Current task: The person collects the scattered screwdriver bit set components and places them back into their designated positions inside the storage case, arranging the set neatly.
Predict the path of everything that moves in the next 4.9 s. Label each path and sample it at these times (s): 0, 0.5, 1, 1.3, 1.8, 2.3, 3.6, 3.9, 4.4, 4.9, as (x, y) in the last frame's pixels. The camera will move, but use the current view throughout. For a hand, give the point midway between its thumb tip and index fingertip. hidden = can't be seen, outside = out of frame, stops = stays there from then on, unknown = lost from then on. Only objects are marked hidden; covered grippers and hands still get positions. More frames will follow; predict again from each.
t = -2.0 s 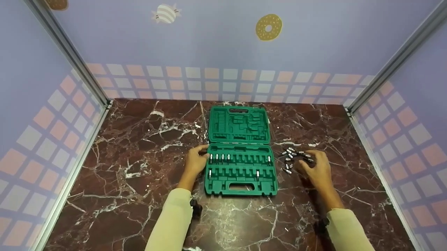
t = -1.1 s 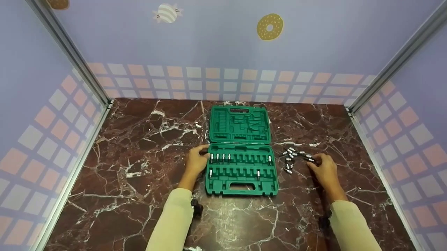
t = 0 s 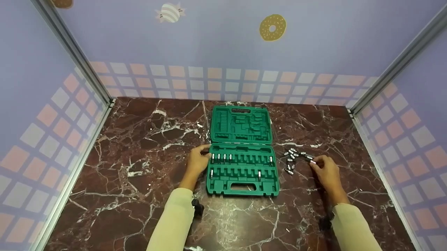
silver socket bit with black tip: (312, 162) (312, 163) (303, 162) (293, 162) (274, 159) (257, 156) (236, 157) stops
right hand: (310, 159) (308, 160) (298, 158) (288, 159) (270, 155) (253, 152) (233, 153) stops

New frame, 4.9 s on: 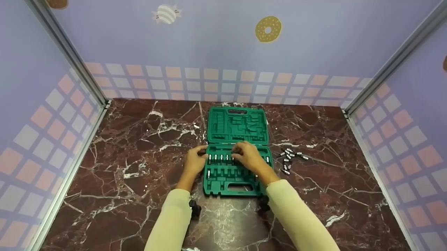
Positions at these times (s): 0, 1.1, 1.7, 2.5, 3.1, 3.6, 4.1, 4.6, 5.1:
silver socket bit with black tip: (304, 157) (304, 157) (304, 157) (304, 157) (304, 158) (306, 158) (305, 159) (298, 158) (285, 158)
right hand: (230, 150) (272, 139) (295, 146) (302, 152) (302, 155) (303, 155) (301, 155) (293, 154) (280, 154)

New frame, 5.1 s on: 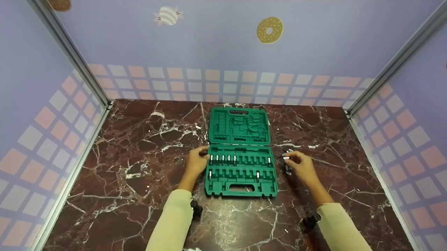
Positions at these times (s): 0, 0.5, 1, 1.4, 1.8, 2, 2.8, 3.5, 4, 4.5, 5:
silver socket bit with black tip: (286, 158) (277, 157) (265, 156) (255, 156) (246, 157) (243, 158) stops
right hand: (282, 155) (272, 153) (261, 152) (251, 152) (242, 154) (240, 154) (237, 153) (237, 152) (238, 152) (242, 151) (257, 150)

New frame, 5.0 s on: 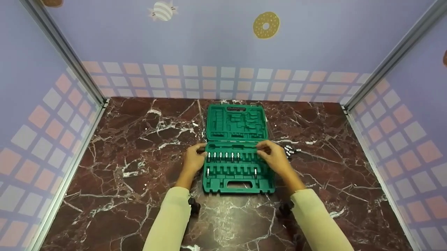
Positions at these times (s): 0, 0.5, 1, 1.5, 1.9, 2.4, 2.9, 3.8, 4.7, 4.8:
silver socket bit with black tip: hidden hidden (285, 169) (285, 169) (286, 169) (286, 169) (285, 169) (271, 160) (251, 154) (249, 154)
right hand: (255, 146) (273, 148) (279, 157) (283, 165) (284, 169) (284, 169) (283, 167) (268, 156) (248, 150) (246, 151)

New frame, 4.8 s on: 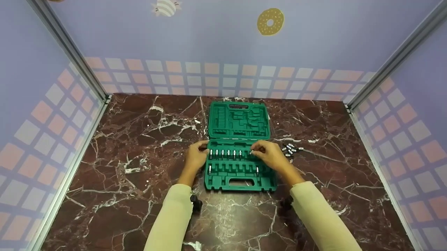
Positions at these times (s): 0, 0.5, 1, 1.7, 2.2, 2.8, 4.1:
right hand: (248, 148) (244, 149) (242, 149) (242, 147) (242, 147) (251, 145) (288, 154)

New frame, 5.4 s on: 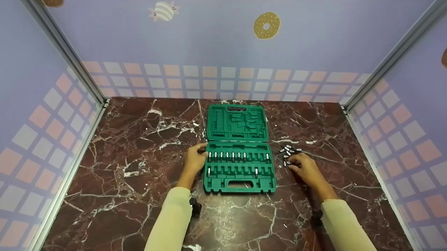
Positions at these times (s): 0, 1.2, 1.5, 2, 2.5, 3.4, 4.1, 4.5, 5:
silver socket bit with black tip: (288, 163) (287, 162) (285, 160) (278, 158) (267, 156) (254, 155) (250, 156) stops
right hand: (285, 161) (285, 159) (282, 157) (274, 155) (264, 153) (251, 152) stops

